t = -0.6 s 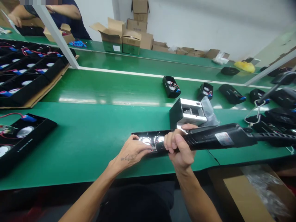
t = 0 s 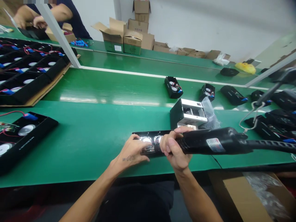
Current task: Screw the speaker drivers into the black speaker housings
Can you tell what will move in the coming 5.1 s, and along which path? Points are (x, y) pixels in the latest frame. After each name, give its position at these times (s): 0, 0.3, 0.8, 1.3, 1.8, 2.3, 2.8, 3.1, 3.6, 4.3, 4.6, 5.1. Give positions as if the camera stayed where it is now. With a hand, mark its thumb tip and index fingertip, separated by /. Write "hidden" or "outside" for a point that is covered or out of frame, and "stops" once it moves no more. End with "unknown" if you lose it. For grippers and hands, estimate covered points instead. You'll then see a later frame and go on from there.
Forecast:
black electric screwdriver: (203, 142) (187, 141) (176, 141) (167, 141) (207, 136) (200, 124) stops
black speaker housing: (153, 144) (151, 143) (151, 142) (152, 143) (156, 132) (160, 135) (159, 141) (160, 142) (157, 143) (153, 141) (153, 139) (155, 136)
left hand: (151, 157)/(151, 148) (147, 152)/(147, 150) (148, 151)/(145, 153) (149, 152)/(145, 152) (148, 121)/(142, 127) (147, 130)/(142, 132) (149, 152)/(149, 150) (149, 152)/(151, 152) (142, 139)/(143, 145) (147, 156)/(148, 151) (145, 154)/(150, 148) (148, 149)/(149, 140)
right hand: (168, 139)/(176, 132) (158, 142)/(165, 134) unknown

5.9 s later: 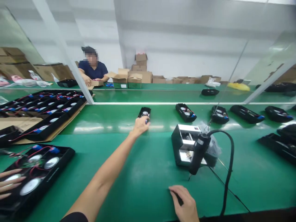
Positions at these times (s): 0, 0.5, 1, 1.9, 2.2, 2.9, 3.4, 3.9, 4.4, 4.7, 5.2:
black speaker housing: (42, 176) (68, 163) (124, 173) (138, 174) (143, 176) (145, 177) (141, 166) (140, 166) (141, 165) (144, 165) (146, 175)
left hand: (150, 121)/(149, 118) (74, 172)/(73, 166) (144, 178)/(151, 168) (124, 177)/(127, 177) (135, 192)/(134, 184) (133, 189)/(134, 189) (133, 174)/(133, 162) (133, 173)/(134, 162) (134, 172)/(135, 162) (134, 176)/(134, 166) (136, 188)/(139, 191)

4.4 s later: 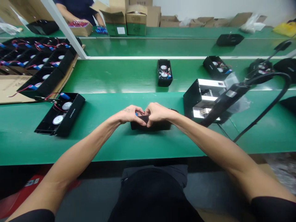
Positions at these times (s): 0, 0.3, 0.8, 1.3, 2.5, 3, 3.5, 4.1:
black electric screwdriver: (224, 103) (224, 103) (224, 103) (233, 110) (222, 108) (198, 111) (208, 124) (264, 98)
black speaker housing: (152, 121) (159, 117) (164, 121) (169, 123) (164, 123) (164, 123) (168, 123) (178, 121)
left hand: (146, 125)/(145, 117) (146, 128)/(145, 121) (148, 137)/(151, 139) (145, 138)/(150, 139) (145, 138)/(149, 139) (145, 138)/(151, 139) (147, 138)/(149, 138) (156, 136)/(161, 133)
right hand: (148, 127)/(149, 121) (148, 129)/(148, 121) (204, 118)/(216, 112) (217, 109)/(223, 108) (184, 114)/(191, 105) (171, 119)/(176, 113) (188, 119)/(197, 109) (224, 100)/(236, 93)

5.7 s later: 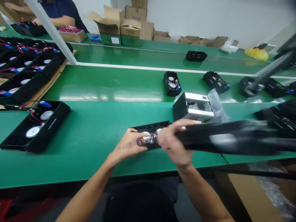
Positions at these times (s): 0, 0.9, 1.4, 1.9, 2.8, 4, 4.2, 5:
black electric screwdriver: (210, 137) (206, 119) stops
black speaker housing: (150, 136) (145, 110) (146, 82) stops
black speaker housing: (38, 125) (38, 125) (38, 125) (77, 131) (153, 141) (151, 138) (150, 136) (149, 135)
left hand: (146, 146)/(148, 141) (143, 108)/(141, 101) (115, 111)/(115, 104) (113, 135)/(113, 125) (140, 155)/(138, 136) (140, 152)/(149, 142) (144, 148)/(147, 135) (143, 139)/(144, 127)
right hand: (165, 133)/(175, 125) (172, 149)/(173, 141) unknown

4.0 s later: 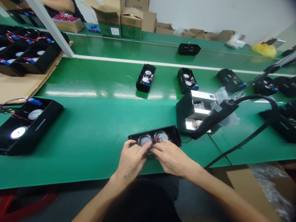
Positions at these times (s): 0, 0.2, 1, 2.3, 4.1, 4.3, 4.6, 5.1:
black electric screwdriver: (214, 119) (214, 119) (214, 119) (229, 129) hidden (206, 150) (267, 141) (246, 131)
left hand: (142, 154)/(152, 143) (146, 150)/(150, 136) (146, 140)/(146, 127) (144, 150)/(149, 148) (146, 151)/(150, 150) (146, 151)/(151, 150) (144, 149)/(148, 147) (149, 151)/(149, 146)
right hand: (158, 156)/(154, 156) (154, 148)/(149, 145) (149, 141)/(146, 135) (213, 127)/(219, 122) unknown

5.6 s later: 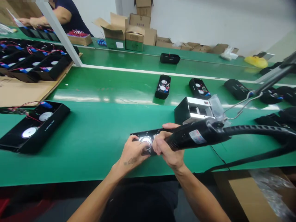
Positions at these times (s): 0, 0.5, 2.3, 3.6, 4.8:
black electric screwdriver: (192, 136) (175, 148) (210, 125) stops
black speaker housing: (152, 141) (151, 141) (132, 82) stops
black speaker housing: (36, 126) (36, 126) (103, 140) (149, 141) (147, 143)
left hand: (148, 152)/(147, 150) (148, 151)/(147, 153) (133, 141)/(136, 129) (140, 159)/(139, 150) (141, 155)/(142, 154)
right hand: (157, 139)/(165, 126) (145, 147)/(151, 140) unknown

